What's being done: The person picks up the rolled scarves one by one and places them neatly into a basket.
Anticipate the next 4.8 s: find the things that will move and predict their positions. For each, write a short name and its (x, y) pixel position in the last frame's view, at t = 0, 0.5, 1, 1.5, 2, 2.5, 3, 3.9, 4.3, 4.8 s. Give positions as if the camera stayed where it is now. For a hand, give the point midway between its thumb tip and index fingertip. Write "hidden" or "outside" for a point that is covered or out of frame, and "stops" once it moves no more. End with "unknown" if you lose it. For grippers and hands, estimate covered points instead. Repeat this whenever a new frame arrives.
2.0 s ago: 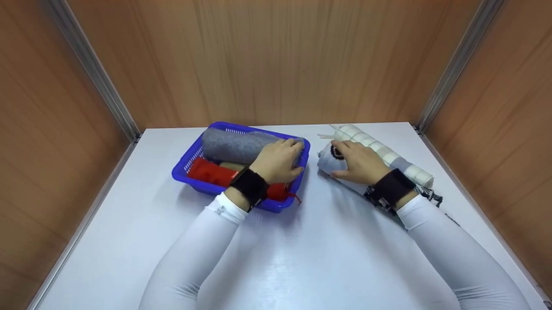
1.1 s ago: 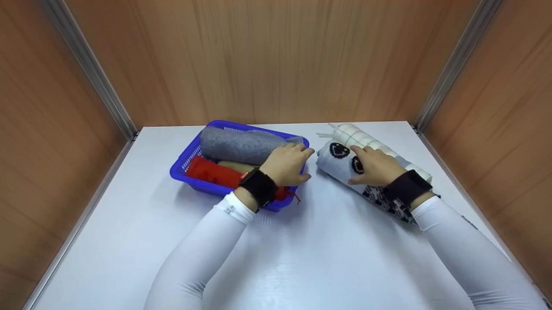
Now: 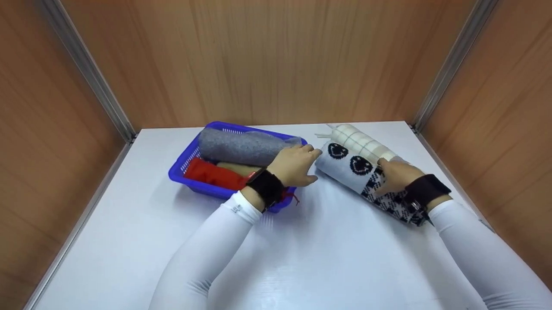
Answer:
rolled black-and-white smiley houndstooth scarf: (369, 183) (369, 183) (370, 183) (369, 185) (366, 188) (363, 193) (362, 193) (363, 192) (366, 188) (373, 179)
left hand: (314, 167) (324, 169) (330, 169) (337, 171) (336, 177) (335, 183) (329, 188) (329, 182) (331, 176) (336, 167)
right hand: (374, 178) (375, 187) (372, 188) (373, 191) (366, 192) (361, 195) (360, 195) (368, 195) (370, 191) (378, 182)

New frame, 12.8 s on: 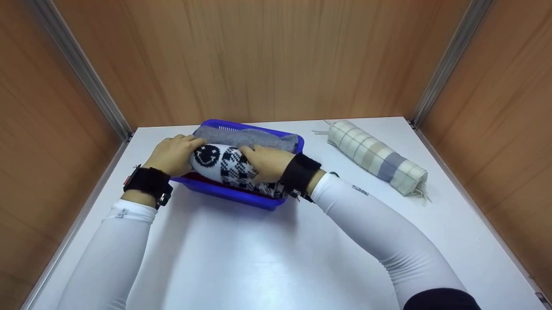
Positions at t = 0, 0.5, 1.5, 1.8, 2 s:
right hand: (241, 166) (248, 171) (250, 177) stops

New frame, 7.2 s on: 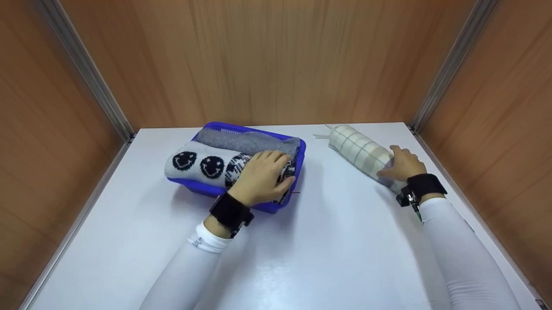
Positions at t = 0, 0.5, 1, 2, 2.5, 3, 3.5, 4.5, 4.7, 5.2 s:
rolled cream plaid scarf: (375, 159) (375, 159) (375, 160) (372, 163) (368, 166) (364, 169) (360, 171) (358, 177) (357, 179) (356, 183)
left hand: (289, 168) (294, 172) (300, 174) (313, 178) (321, 179) (327, 182) stops
right hand: (381, 161) (380, 166) (379, 169) (379, 171) (379, 173) (378, 176) (375, 178) (372, 181) stops

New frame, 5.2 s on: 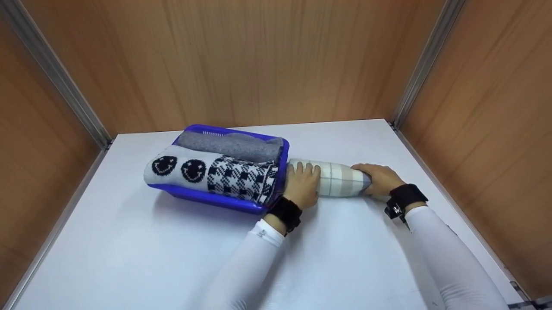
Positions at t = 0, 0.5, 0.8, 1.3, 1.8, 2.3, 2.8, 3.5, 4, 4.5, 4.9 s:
rolled cream plaid scarf: (340, 180) (339, 183) (339, 183) (338, 185) (338, 185) (339, 183) (340, 179) (344, 172) (347, 168) (349, 165) (351, 160)
left hand: (313, 180) (310, 180) (309, 181) (310, 187) (310, 183) (309, 176) (312, 174) (316, 170) (318, 166) (320, 162) (322, 157)
right hand: (353, 180) (350, 183) (350, 182) (352, 183) (352, 183) (351, 183) (357, 178) (360, 171) (362, 166) (365, 163) (367, 159)

